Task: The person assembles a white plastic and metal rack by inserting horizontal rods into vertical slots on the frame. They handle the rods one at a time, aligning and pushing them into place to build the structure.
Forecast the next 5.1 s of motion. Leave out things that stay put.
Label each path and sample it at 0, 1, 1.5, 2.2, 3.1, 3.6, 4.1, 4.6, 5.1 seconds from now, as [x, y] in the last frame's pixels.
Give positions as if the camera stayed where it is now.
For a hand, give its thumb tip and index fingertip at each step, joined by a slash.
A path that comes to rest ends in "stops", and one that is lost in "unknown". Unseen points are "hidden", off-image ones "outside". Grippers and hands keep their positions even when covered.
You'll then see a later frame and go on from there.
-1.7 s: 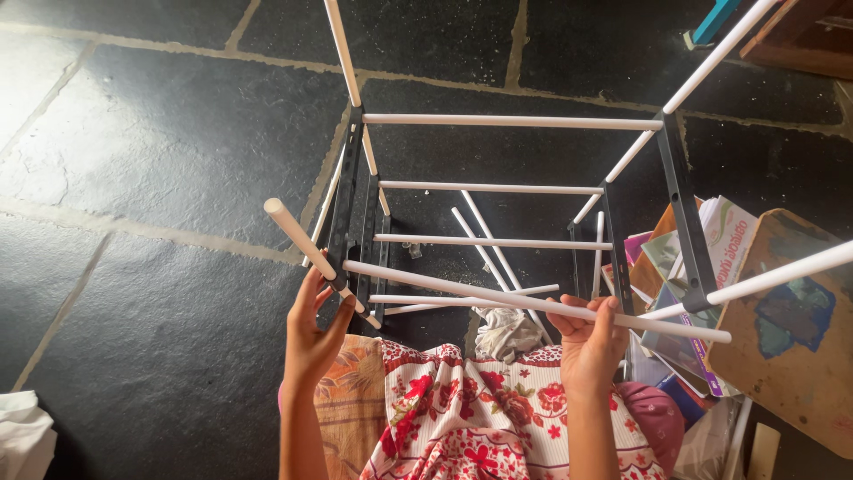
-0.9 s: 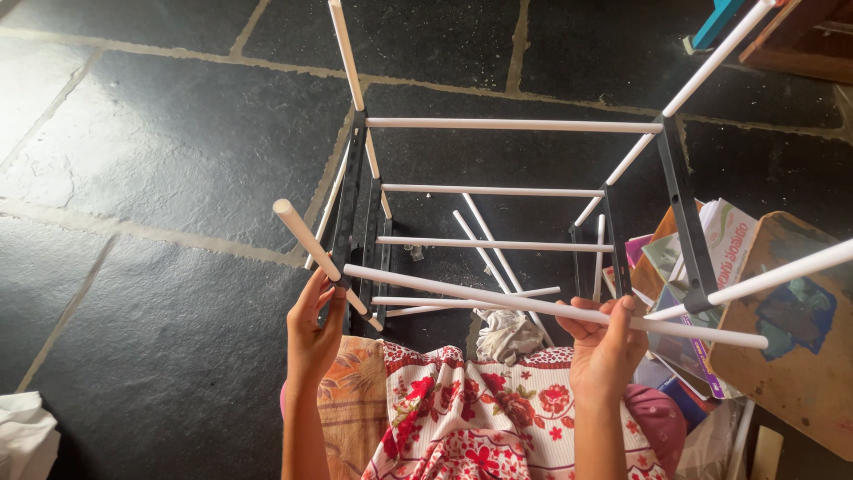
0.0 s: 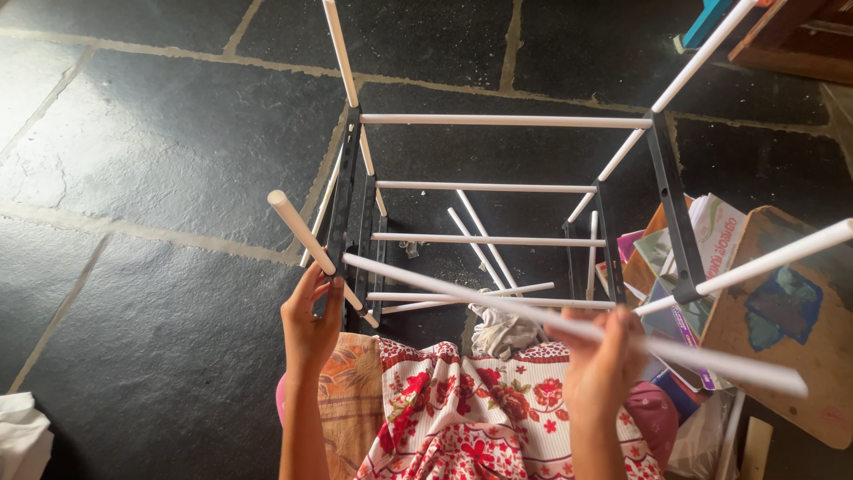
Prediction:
white and black rack frame: [493, 219] [469, 219] [493, 222] [493, 221] [497, 226] [497, 226] [506, 230] [487, 231] [489, 228]
white plastic rod: [560, 321] [513, 277] [534, 283] [536, 284] [529, 295] [518, 296] [523, 291] [505, 276] [522, 277]
left hand: [341, 280]/[330, 256] [334, 268]/[317, 244] [339, 273]/[327, 251] [339, 272]/[326, 242] [335, 271]/[320, 240] [335, 271]/[321, 238] [338, 271]/[325, 238] [323, 277]/[308, 259] [670, 298]/[682, 266]
right hand: [623, 313]/[606, 320] [591, 266]/[576, 273] [596, 268]/[585, 277] [591, 269]/[563, 281] [535, 288]/[516, 295] [397, 262]/[415, 262] [379, 275]/[410, 278] [410, 285]/[416, 254] [689, 310]/[722, 288]

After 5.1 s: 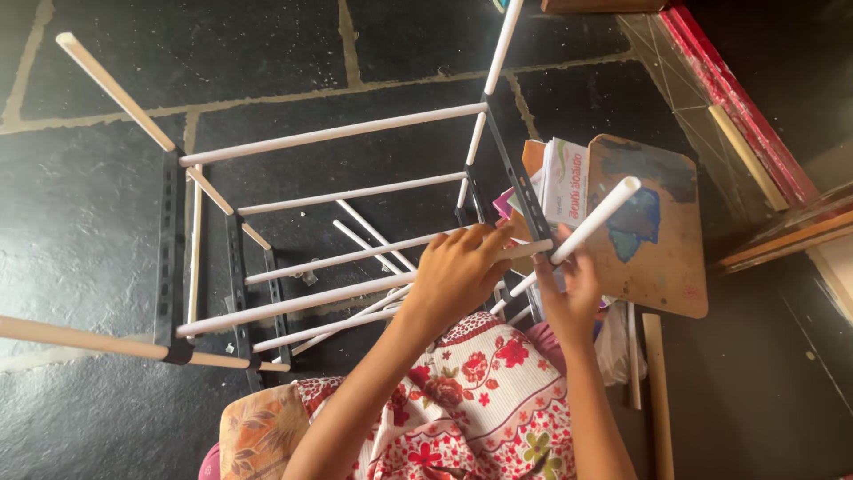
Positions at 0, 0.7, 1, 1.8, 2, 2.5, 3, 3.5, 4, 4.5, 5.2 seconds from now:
white and black rack frame: [363, 232] [361, 233] [361, 233] [360, 235] [353, 239] [381, 228] [375, 229] [380, 261] [395, 252] [407, 252] [404, 254]
white plastic rod: [353, 193] [353, 193] [353, 193] [353, 193] [353, 193] [353, 193] [353, 193] [353, 193] [354, 197] [372, 207] [374, 207]
left hand: [509, 258]/[510, 226] [494, 262]/[513, 250] [493, 264]/[514, 242] [499, 262]/[507, 242] [488, 267]/[486, 240] [103, 387]/[118, 341] [141, 318]/[170, 302] [234, 251]/[231, 242] [247, 239]/[248, 226] [249, 245]/[243, 231] [247, 244]/[241, 228]
right hand: [540, 257]/[560, 229] [540, 257]/[550, 229] [539, 260]/[551, 229] [532, 269]/[543, 234] [527, 274]/[537, 236] [555, 279]/[573, 231] [571, 227]/[559, 222] [549, 249]/[559, 241] [346, 220]/[342, 196] [293, 225]/[301, 216] [289, 227]/[300, 220]

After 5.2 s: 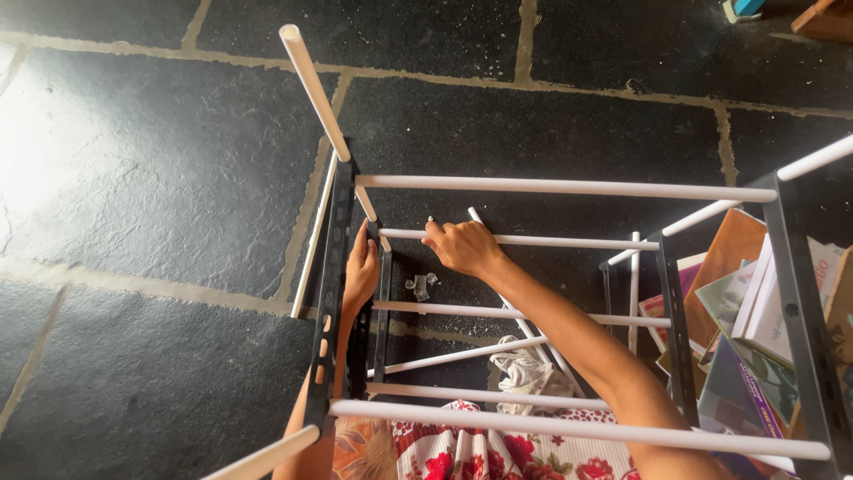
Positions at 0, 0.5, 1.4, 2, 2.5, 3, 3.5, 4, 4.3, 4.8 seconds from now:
white and black rack frame: [536, 300] [531, 305] [518, 294] [526, 301] [525, 299] [524, 299] [519, 296] [508, 290] [510, 291] [515, 290]
right hand: [424, 239]/[435, 232] [411, 234]/[430, 238] [408, 235]/[433, 238] [408, 235]/[440, 251] [410, 240]/[439, 238] [428, 234]/[454, 238] [438, 225]/[467, 248] [435, 240]/[463, 250] [438, 239]/[466, 249] [441, 236]/[466, 251]

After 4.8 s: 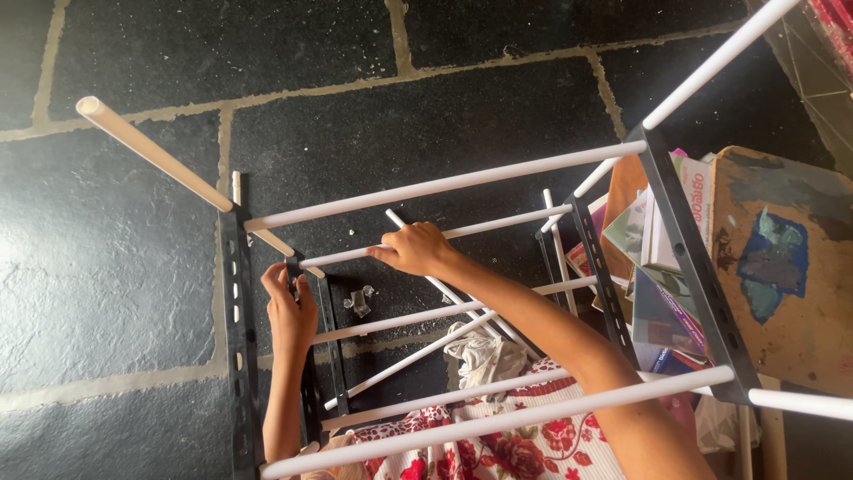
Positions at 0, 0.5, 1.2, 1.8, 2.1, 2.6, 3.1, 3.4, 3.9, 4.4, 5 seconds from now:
left hand: [301, 276]/[285, 262] [331, 270]/[329, 245] [367, 254]/[360, 252] [367, 256]/[362, 253] [366, 258]/[362, 255] [367, 254]/[358, 255] [365, 256]/[359, 254] [365, 256]/[359, 255] [368, 255]/[360, 255] [370, 248]/[363, 242] [299, 265]/[299, 261]
right hand: [370, 253]/[401, 260] [459, 234]/[464, 217] [578, 214]/[585, 199] [578, 213]/[585, 197] [579, 207]/[575, 203] [564, 213]/[564, 208] [565, 211]/[565, 210] [565, 212]/[565, 211] [563, 213]/[565, 213] [565, 212]/[572, 204] [571, 214]/[575, 212]

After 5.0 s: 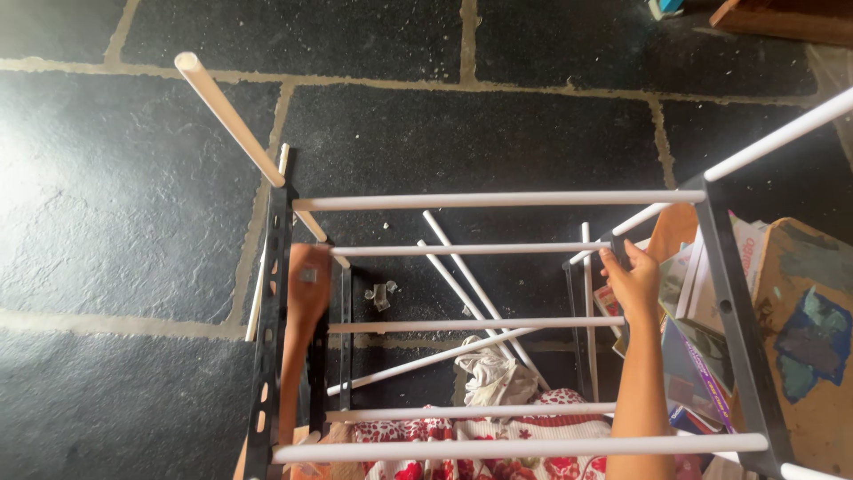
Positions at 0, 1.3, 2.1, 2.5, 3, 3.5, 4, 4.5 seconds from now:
white and black rack frame: [490, 315] [476, 308] [507, 376] [507, 376] [507, 376] [507, 376] [490, 375] [502, 365]
white plastic rod: [433, 359] [433, 359] [463, 377] [482, 375] [537, 467] outside outside outside
left hand: [329, 251]/[328, 247] [319, 249]/[318, 235] [258, 472]/[262, 459] outside outside [221, 379]/[240, 344] [268, 323]/[276, 288] [274, 316]/[280, 287]
right hand: [602, 250]/[606, 248] [594, 250]/[611, 243] [460, 413]/[456, 401] [476, 372]/[469, 362] [520, 452]/[521, 444] outside [541, 463]/[527, 421] outside/[519, 477]

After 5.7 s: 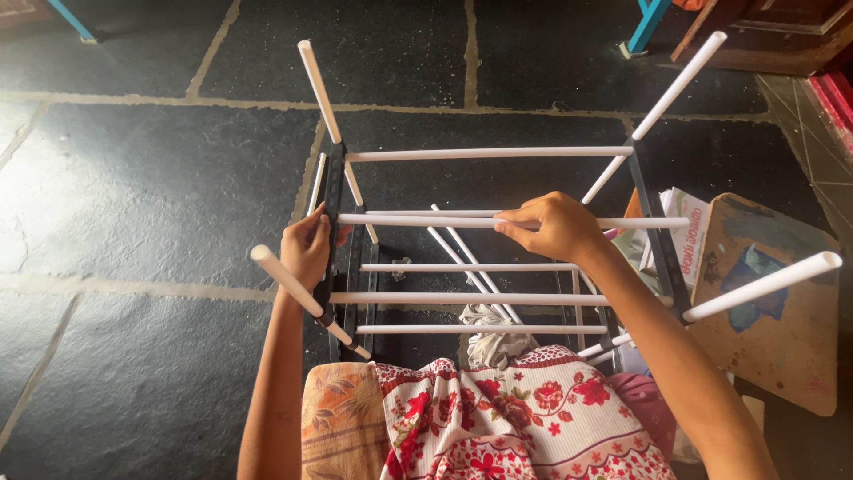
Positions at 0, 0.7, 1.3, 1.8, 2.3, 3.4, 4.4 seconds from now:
white plastic rod: [514, 223] [491, 213] [501, 210] [503, 208] [501, 204] [490, 208] [486, 211]
left hand: [326, 218]/[326, 203] [318, 217]/[322, 200] [321, 219]/[324, 201] [323, 216]/[322, 197] [254, 213]/[260, 201] [621, 210]/[627, 202] [640, 215]/[656, 192]
right hand: [500, 228]/[499, 220] [491, 218]/[487, 213] [483, 221]/[495, 218] [471, 217]/[500, 218] [510, 235]/[509, 199] [637, 219]/[637, 208] [640, 226]/[654, 203]

